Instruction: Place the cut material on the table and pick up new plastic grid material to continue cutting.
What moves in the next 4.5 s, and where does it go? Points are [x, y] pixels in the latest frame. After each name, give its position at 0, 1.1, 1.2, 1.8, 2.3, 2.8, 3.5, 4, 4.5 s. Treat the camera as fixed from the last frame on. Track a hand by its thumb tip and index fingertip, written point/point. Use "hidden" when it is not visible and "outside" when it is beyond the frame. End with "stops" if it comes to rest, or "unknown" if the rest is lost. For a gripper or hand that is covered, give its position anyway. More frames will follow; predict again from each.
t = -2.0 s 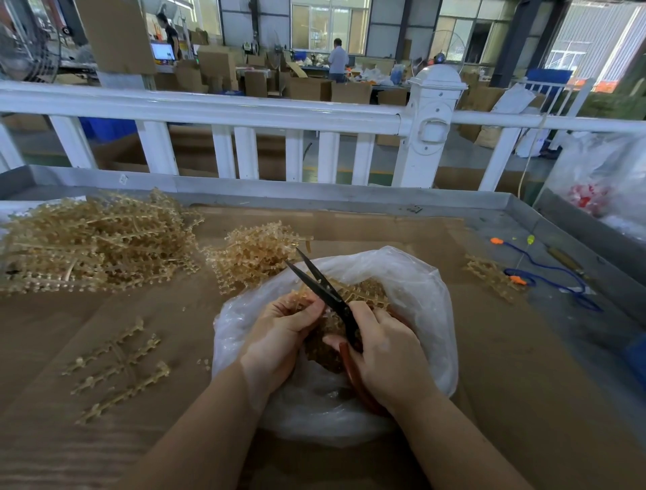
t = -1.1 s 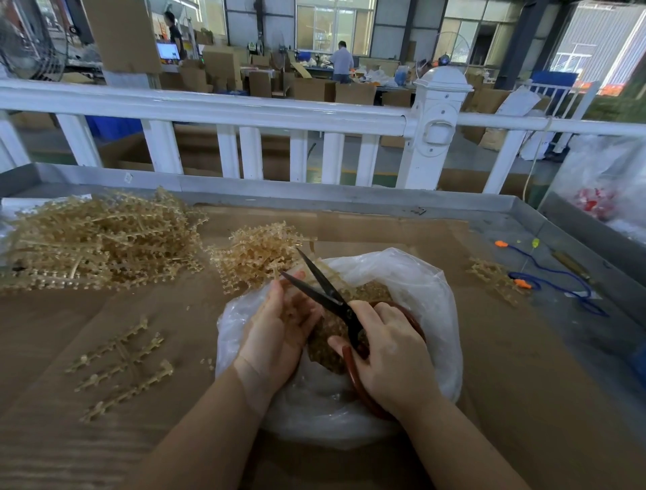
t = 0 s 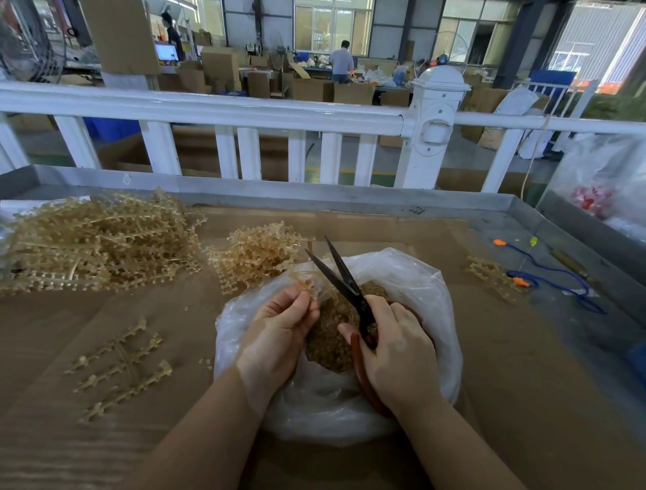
scissors with black blades and red-brown handles: [365, 317] [350, 327] stops
translucent amber plastic grid piece: [311, 285] [322, 281] stops
right hand: [345, 319]/[360, 302] [329, 338]/[340, 306] [329, 337]/[341, 305] [326, 337]/[339, 308] [328, 338]/[341, 308] [329, 338]/[340, 305] [322, 337]/[342, 313] [321, 337]/[343, 321] [326, 335]/[344, 316]

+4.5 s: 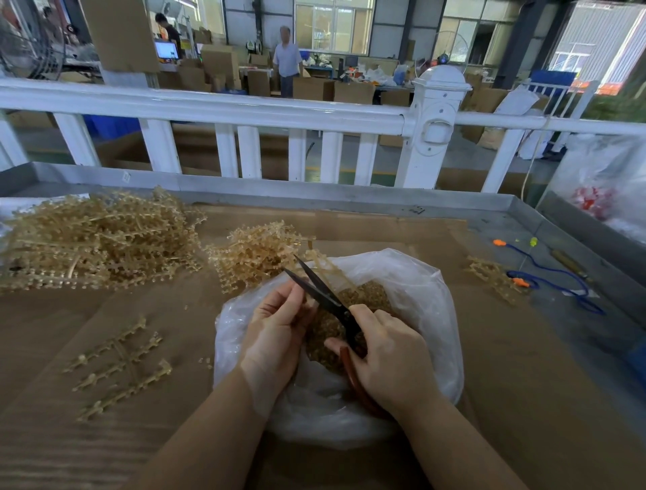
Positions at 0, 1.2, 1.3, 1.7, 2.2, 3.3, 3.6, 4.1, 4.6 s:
translucent amber plastic grid piece: [325, 282] [325, 285] [324, 285] [325, 285] [323, 288] [326, 293] stops
left hand: [304, 289]/[311, 288] [321, 308]/[327, 302] [320, 309]/[324, 303] [314, 304]/[317, 292] [303, 296]/[307, 289] [307, 294]/[311, 293] [308, 296]/[316, 291] [319, 305]/[321, 304] [321, 304]/[325, 301]

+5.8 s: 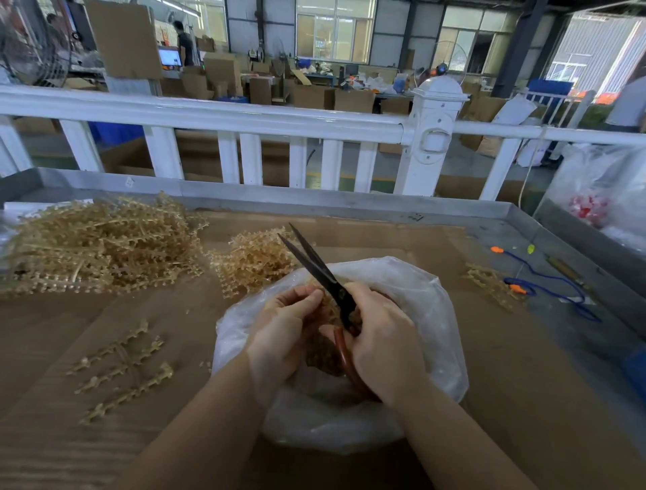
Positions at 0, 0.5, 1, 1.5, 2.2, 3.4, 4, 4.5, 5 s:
scissors with black blades and red-brown handles: [345, 306] [384, 252] [366, 285] [364, 303] [365, 307] [366, 323] stops
translucent amber plastic grid piece: [325, 301] [326, 258] [325, 282] [308, 294] [307, 300] [295, 297] stops
left hand: [324, 296]/[327, 296] [331, 275]/[307, 256] [338, 293]/[339, 290] [327, 286]/[320, 283] [317, 289]/[316, 286] [307, 289]/[309, 280] [314, 291]/[312, 284] [311, 293]/[309, 286] [307, 295]/[311, 286]
right hand: [323, 314]/[334, 287] [354, 254]/[360, 237] [347, 284]/[349, 277] [341, 303]/[348, 291] [341, 309]/[350, 287] [343, 333]/[347, 314] [342, 332]/[350, 326] [342, 333]/[348, 321] [342, 337]/[346, 320]

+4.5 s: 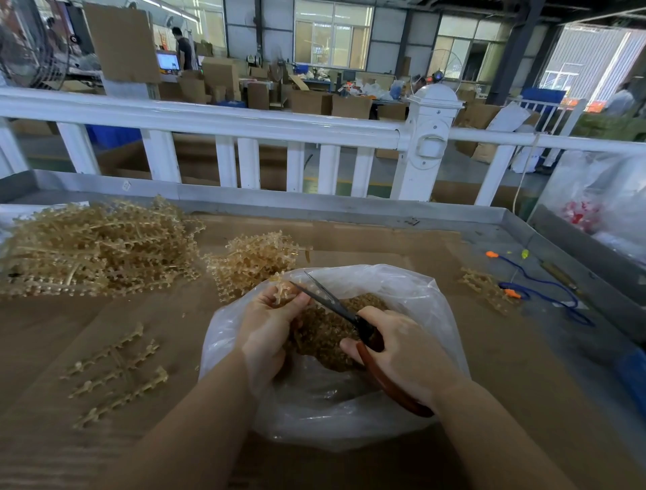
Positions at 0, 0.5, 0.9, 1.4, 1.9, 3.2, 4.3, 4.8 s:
scissors with black blades and red-brown handles: [363, 327] [361, 330] [361, 329] [358, 325] [359, 326] [349, 324] stops
translucent amber plastic grid piece: [292, 301] [290, 300] [290, 300] [290, 299] [291, 302] [295, 312] [300, 315] [301, 315]
left hand: [308, 297]/[306, 290] [304, 299]/[308, 289] [304, 299]/[306, 290] [309, 293]/[308, 289] [310, 296]/[306, 296] [309, 297]/[312, 296] [312, 306]/[319, 304] [311, 308]/[316, 308]
right hand: [339, 337]/[345, 325] [339, 341]/[343, 324] [337, 338]/[342, 322] [332, 334]/[345, 331] [334, 335]/[350, 333] [323, 327]/[331, 317] [331, 326]/[328, 308] [333, 326]/[331, 315]

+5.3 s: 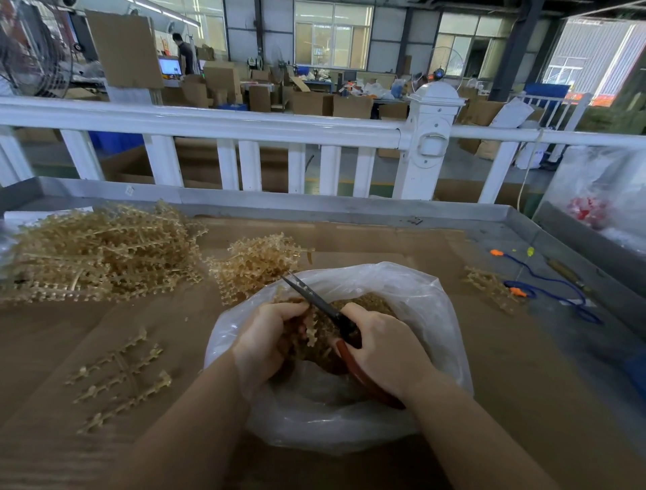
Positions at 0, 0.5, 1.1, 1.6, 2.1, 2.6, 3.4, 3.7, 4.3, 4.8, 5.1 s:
scissors with black blades and red-brown handles: [346, 326] [342, 323] [345, 325] [353, 300] [377, 281] [368, 283] [343, 313] [343, 317] [339, 321] [342, 324] [345, 326]
translucent amber plastic grid piece: [305, 320] [308, 320] [310, 322] [317, 304] [334, 290] [327, 289] [286, 284] [287, 288] [287, 292] [290, 296] [292, 297]
left hand: [306, 312]/[313, 311] [310, 314]/[317, 311] [313, 315]/[315, 314] [327, 300]/[320, 300] [325, 319]/[324, 299] [330, 325]/[332, 305] [294, 279]/[288, 276] [292, 285]/[289, 279] [296, 290]/[295, 282] [300, 295]/[297, 287] [305, 297]/[303, 290]
right hand: [329, 330]/[330, 315] [325, 323]/[326, 312] [330, 322]/[330, 314] [332, 296]/[333, 297] [354, 283]/[359, 277] [344, 284]/[350, 277] [317, 319]/[328, 309] [316, 328]/[329, 312] [309, 329]/[326, 323] [316, 331]/[331, 323] [320, 334]/[334, 325]

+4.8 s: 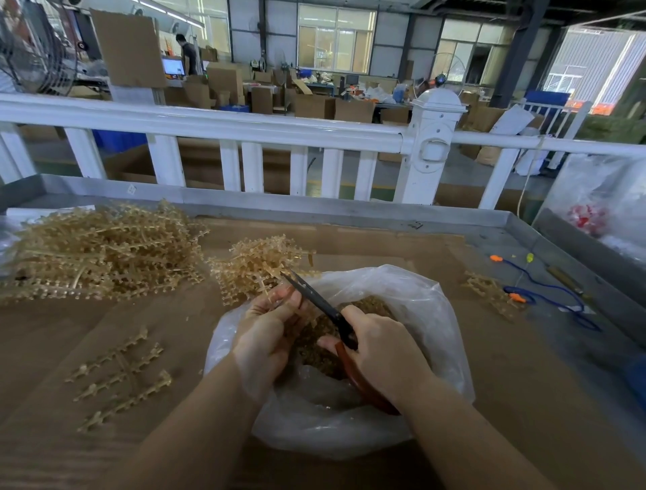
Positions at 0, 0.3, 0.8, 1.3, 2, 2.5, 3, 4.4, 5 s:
scissors with black blades and red-brown handles: [343, 326] [346, 329] [355, 320] [351, 321] [342, 327] [341, 324] [339, 327] [345, 333] [337, 329]
translucent amber plastic grid piece: [292, 297] [294, 298] [294, 301] [292, 302] [293, 307] [300, 308] [305, 303] [299, 312] [305, 301]
left hand: [302, 296]/[299, 289] [306, 299]/[305, 292] [302, 294]/[304, 283] [302, 292]/[309, 291] [297, 298]/[304, 300] [300, 298]/[302, 298] [298, 300]/[305, 296] [300, 299]/[301, 298] [305, 302]/[310, 301]
right hand: [318, 333]/[333, 325] [322, 336]/[335, 327] [324, 321]/[346, 328] [321, 322]/[337, 321] [318, 336]/[330, 309] [319, 331]/[330, 308] [318, 333]/[325, 297] [322, 339]/[336, 319] [312, 330]/[328, 316]

